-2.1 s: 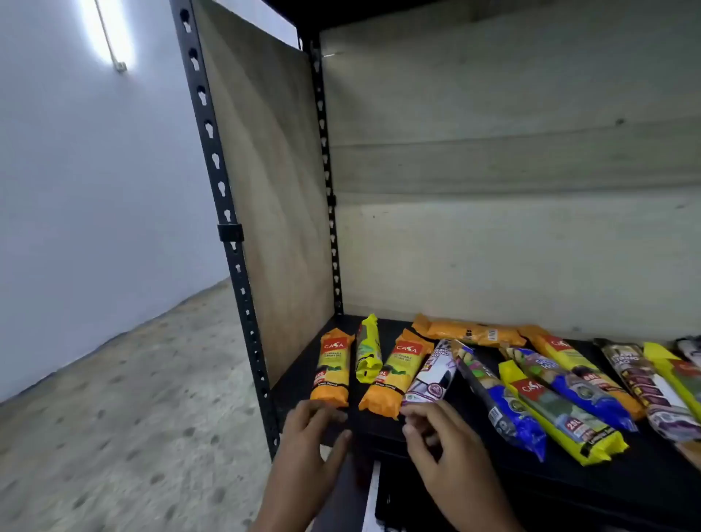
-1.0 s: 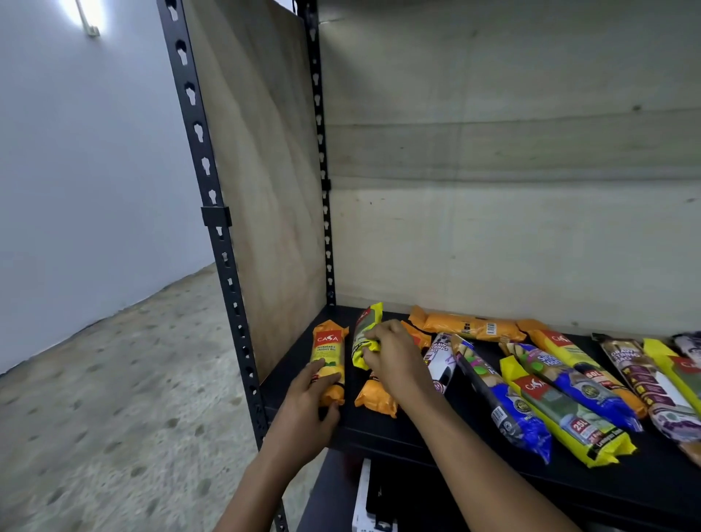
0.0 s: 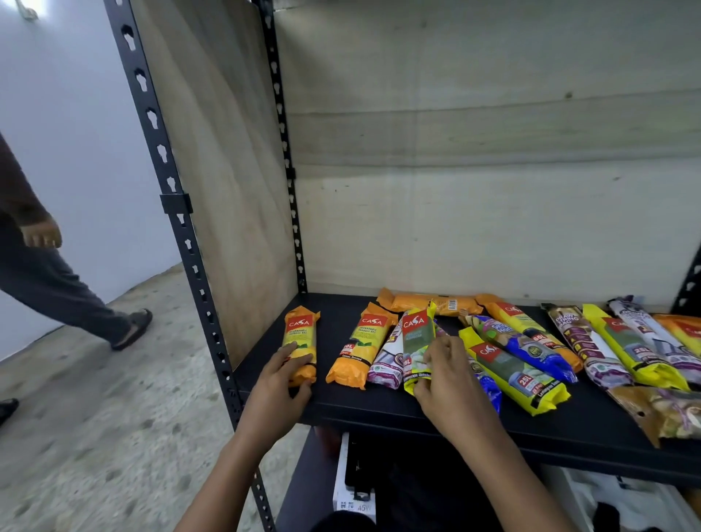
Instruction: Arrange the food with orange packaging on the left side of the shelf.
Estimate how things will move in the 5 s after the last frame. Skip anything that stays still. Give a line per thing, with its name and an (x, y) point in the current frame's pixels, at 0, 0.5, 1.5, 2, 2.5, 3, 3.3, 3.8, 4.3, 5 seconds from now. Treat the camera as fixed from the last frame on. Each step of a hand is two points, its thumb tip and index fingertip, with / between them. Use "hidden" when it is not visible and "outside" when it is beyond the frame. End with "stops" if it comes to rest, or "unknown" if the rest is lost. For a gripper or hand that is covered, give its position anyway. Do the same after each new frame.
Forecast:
orange CASA packet: (300, 343) (301, 343) (293, 343) (296, 328) (280, 344) stops
orange CASA packet: (363, 346) (357, 346) (317, 346) (322, 348) (324, 354) stops
orange packet with barcode: (432, 303) (432, 303) (432, 303) (432, 303) (432, 303) (439, 303) (437, 304) (411, 283) (329, 310) (301, 345)
orange CASA packet: (530, 331) (530, 331) (530, 331) (530, 331) (530, 331) (528, 306) (523, 310) (498, 267) (390, 303) (346, 354)
left hand: (309, 381)/(310, 355) (304, 383)/(312, 352) (273, 385)/(290, 356) (304, 363)/(325, 336) (399, 302)/(410, 296) (428, 297)/(427, 290) (424, 307)/(427, 289) (407, 285)/(403, 265) (338, 301)/(325, 300) (312, 329)/(292, 319)
right hand: (421, 375)/(425, 353) (347, 363)/(359, 319) (295, 384)/(307, 343) (326, 343)/(330, 324) (489, 303)/(486, 293) (521, 326)/(528, 313) (519, 333)/(523, 317) (495, 287)/(500, 266) (381, 299)/(392, 289) (332, 343)/(350, 345)

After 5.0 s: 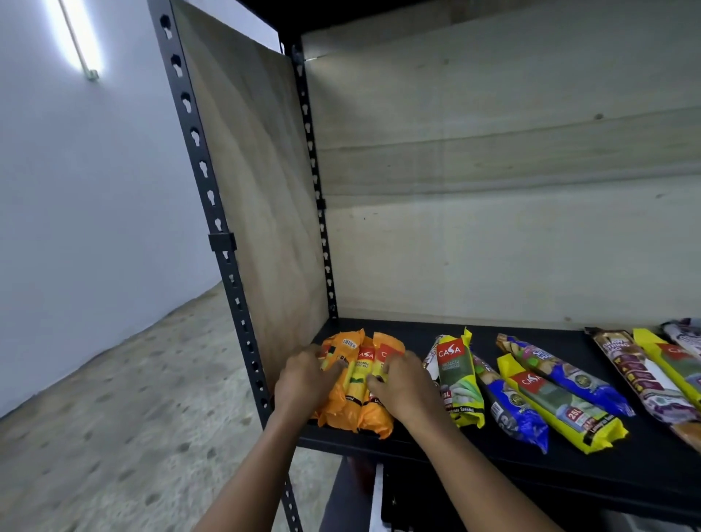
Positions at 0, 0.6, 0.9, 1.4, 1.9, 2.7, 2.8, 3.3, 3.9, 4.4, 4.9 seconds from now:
orange CASA packet: (381, 384) (384, 384) (398, 378) stops
yellow CASA packet: (459, 378) (459, 378) (451, 366) (454, 380) (464, 370) (572, 345) (570, 345) (572, 345) stops
white and purple packet: (432, 365) (432, 365) (432, 365) (432, 383) (438, 379) (445, 375) (446, 376) (445, 375) (440, 378) stops
left hand: (346, 357)/(326, 347) (349, 355)/(334, 351) (401, 370)/(396, 351) (432, 424)/(437, 364) (439, 411)/(443, 374) (445, 413)/(450, 374) (445, 414)/(450, 375) (463, 425)/(457, 371) (640, 416)/(638, 388) outside outside
right hand: (366, 371)/(384, 374) (373, 369)/(389, 372) (436, 359)/(433, 346) (458, 425)/(452, 368) (471, 397)/(469, 360) (582, 358)/(583, 337) (582, 361)/(584, 340) (596, 354)/(586, 332) outside/(693, 367) outside outside

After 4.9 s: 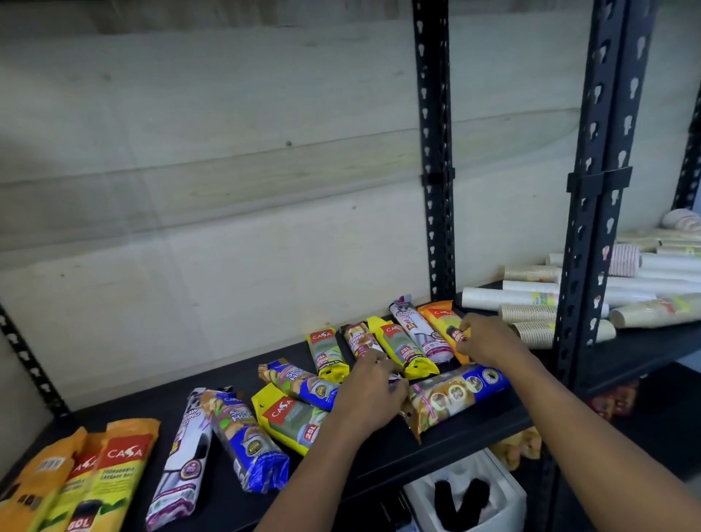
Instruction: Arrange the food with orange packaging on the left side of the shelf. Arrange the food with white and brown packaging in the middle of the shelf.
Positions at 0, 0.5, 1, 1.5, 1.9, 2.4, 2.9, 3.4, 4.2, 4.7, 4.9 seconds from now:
orange CASA packet: (449, 329) (367, 334) (211, 427) (73, 506) (51, 514) stops
blue packet: (245, 439) (245, 439) (245, 439) (245, 439) (245, 439) (245, 439) (215, 449) (216, 440) (197, 378) (192, 379) (191, 380)
left hand: (407, 375)/(402, 365) (301, 413)/(300, 397) (138, 482)/(135, 462) outside outside (49, 527)/(35, 498) (196, 486)/(189, 453) (203, 502)/(194, 467) (200, 513)/(196, 478) stops
right hand: (459, 344)/(464, 327) (376, 355)/(378, 322) (201, 456)/(210, 405) outside/(77, 475) (3, 523)/(38, 504) (101, 469)/(93, 457) (226, 469)/(240, 419) (220, 473)/(234, 425) (226, 381)/(218, 365) (235, 379)/(221, 366) (221, 380)/(219, 366)

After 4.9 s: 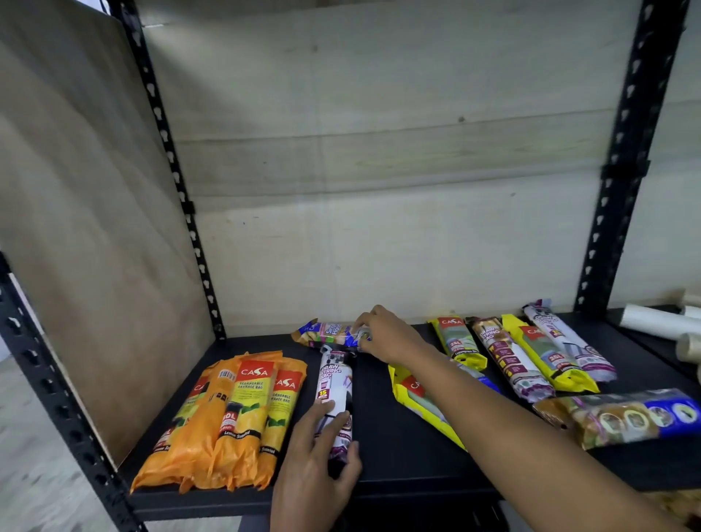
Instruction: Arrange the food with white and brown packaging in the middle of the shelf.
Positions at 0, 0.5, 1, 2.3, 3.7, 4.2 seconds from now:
white and brown packet: (512, 359) (510, 353) (509, 347) (509, 340) (363, 394) (359, 398)
white and purple packet: (568, 342) (568, 342) (561, 330) (560, 325) (396, 389) (389, 392)
left hand: (354, 451)/(350, 422) (405, 416)/(403, 403) (561, 391)/(547, 370) (526, 380)/(542, 356) (367, 489)/(390, 449) (365, 486)/(387, 424)
right hand: (359, 341)/(357, 328) (461, 332)/(457, 322) (572, 345)/(571, 332) (601, 348)/(576, 328) (416, 438)/(399, 399) (400, 454)/(387, 412)

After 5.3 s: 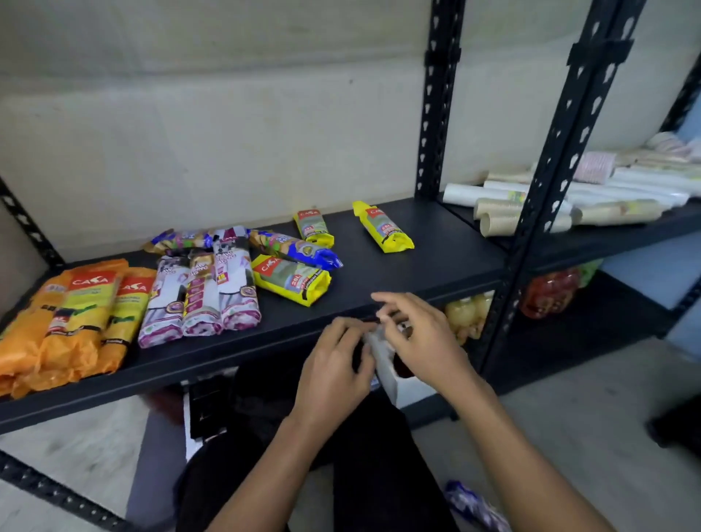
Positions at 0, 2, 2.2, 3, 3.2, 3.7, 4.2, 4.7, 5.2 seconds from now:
blue and brown packet: (478, 509) hidden (448, 367) (371, 273) (369, 276) (366, 274) (366, 276) (359, 266) (365, 258)
left hand: (366, 347)/(374, 326) (419, 343)/(421, 325) (375, 323)/(376, 309) (268, 315)/(259, 281) (272, 338)/(264, 304) (271, 337)/(263, 305) (323, 287)/(299, 253) (320, 294)/(303, 267) (309, 287)/(295, 267)

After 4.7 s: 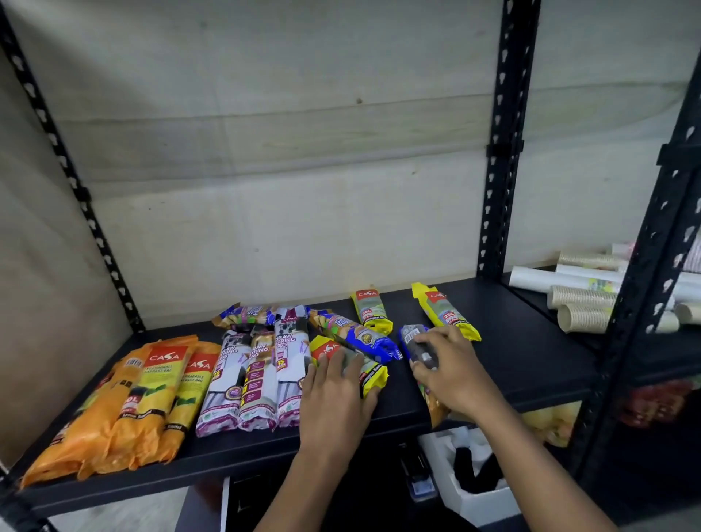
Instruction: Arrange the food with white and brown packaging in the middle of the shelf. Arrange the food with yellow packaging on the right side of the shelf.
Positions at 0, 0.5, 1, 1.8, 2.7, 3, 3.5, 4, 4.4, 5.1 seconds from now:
yellow CASA packet: (371, 310) (371, 310) (371, 310) (371, 310) (371, 310) (371, 310) (371, 310) (374, 310) (376, 309) (433, 300)
yellow CASA packet: (350, 364) (347, 358) (445, 314) (499, 357) (499, 360) (521, 346) (512, 339) stops
yellow CASA packet: (445, 312) (445, 312) (445, 312) (445, 312) (440, 308) (458, 330) (485, 342) (486, 348) stops
blue and brown packet: (426, 371) (440, 374) (485, 349) stops
left hand: (377, 388)/(361, 355) (368, 383)/(354, 358) (470, 354)/(466, 322) (522, 397)/(510, 350) (450, 339)/(460, 311) (468, 359)/(477, 329) (493, 377)/(509, 345) (416, 306)/(411, 291) (380, 330)/(386, 302) (445, 321)/(448, 296)
right hand: (416, 362)/(415, 337) (415, 355)/(416, 335) (509, 342)/(501, 330) (528, 367)/(532, 357) (504, 368)/(504, 341) (527, 350)/(527, 328) (522, 340)/(525, 320) (521, 338)/(528, 320) (518, 347)/(526, 321) (518, 349)/(522, 326)

